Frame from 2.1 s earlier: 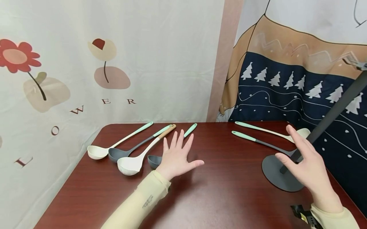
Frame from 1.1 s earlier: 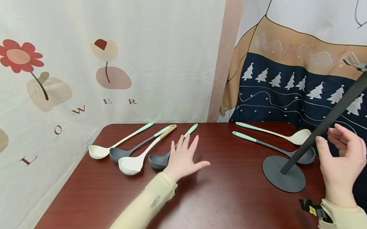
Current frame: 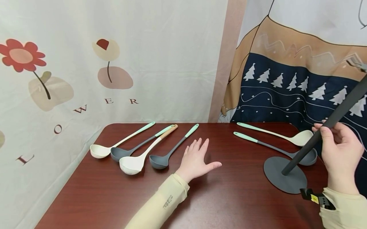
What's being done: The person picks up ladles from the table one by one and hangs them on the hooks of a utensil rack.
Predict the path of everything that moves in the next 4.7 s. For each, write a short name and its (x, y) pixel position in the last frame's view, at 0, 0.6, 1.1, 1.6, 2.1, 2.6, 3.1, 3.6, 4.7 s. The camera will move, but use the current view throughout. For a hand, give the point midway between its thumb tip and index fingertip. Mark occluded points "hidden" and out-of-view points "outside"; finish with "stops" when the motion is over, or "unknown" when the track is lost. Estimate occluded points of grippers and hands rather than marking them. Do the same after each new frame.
dark grey utensil rack: (327, 125) (306, 119) (270, 113) (248, 107) (233, 104) (222, 100) (218, 99) (214, 102) (211, 104)
left hand: (209, 151) (210, 151) (211, 148) (215, 140) (219, 132) (216, 131) (213, 127) (210, 129) (207, 130)
right hand: (319, 122) (295, 118) (261, 111) (239, 107) (225, 103) (214, 99) (210, 97) (206, 100) (203, 102)

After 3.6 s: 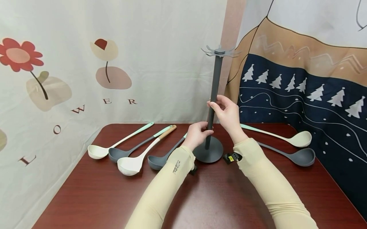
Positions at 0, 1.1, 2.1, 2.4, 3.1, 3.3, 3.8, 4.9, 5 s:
left hand: (209, 130) (206, 131) (193, 127) (189, 131) (185, 138) (184, 139) (180, 140) stops

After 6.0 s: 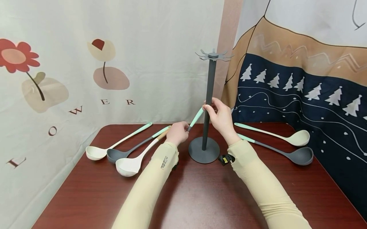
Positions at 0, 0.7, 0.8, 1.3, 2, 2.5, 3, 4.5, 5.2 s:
grey ladle with mint handle: (186, 133) (189, 127) (189, 125) (189, 121) (189, 110) (188, 103) (186, 96) (194, 94) (196, 96)
left hand: (184, 131) (185, 126) (186, 125) (185, 120) (185, 109) (184, 100) (182, 94) (189, 92) (192, 95)

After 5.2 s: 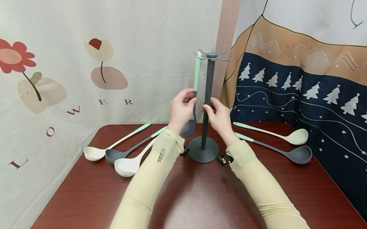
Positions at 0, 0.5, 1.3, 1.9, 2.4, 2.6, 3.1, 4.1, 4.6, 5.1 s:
left hand: (191, 94) (192, 96) (190, 97) (183, 103) (175, 108) (172, 110) (169, 115) (163, 126) (160, 134) (157, 136)

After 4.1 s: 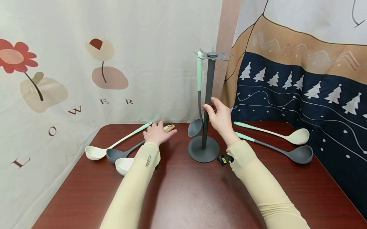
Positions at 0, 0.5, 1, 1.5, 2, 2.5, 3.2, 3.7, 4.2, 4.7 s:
white ladle with wooden handle: (124, 165) (124, 165) (124, 165) (146, 149) (147, 149) (147, 148) (152, 145) (157, 140) (160, 135) (164, 131)
left hand: (164, 126) (161, 133) (157, 136) (155, 137) (154, 138) (155, 138) (158, 137) (162, 132) (164, 127) (167, 124)

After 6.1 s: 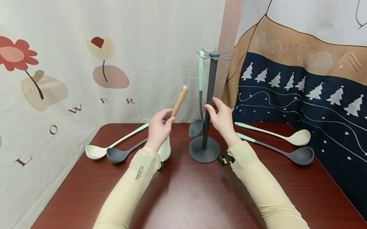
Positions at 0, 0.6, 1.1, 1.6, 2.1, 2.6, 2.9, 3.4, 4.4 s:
white ladle with wooden handle: (170, 123) (172, 119) (174, 114) (177, 110) (180, 106) (184, 102) (186, 100) (190, 100) (194, 101)
left hand: (169, 114) (170, 110) (172, 105) (174, 101) (178, 97) (181, 93) (183, 92) (188, 92) (192, 94)

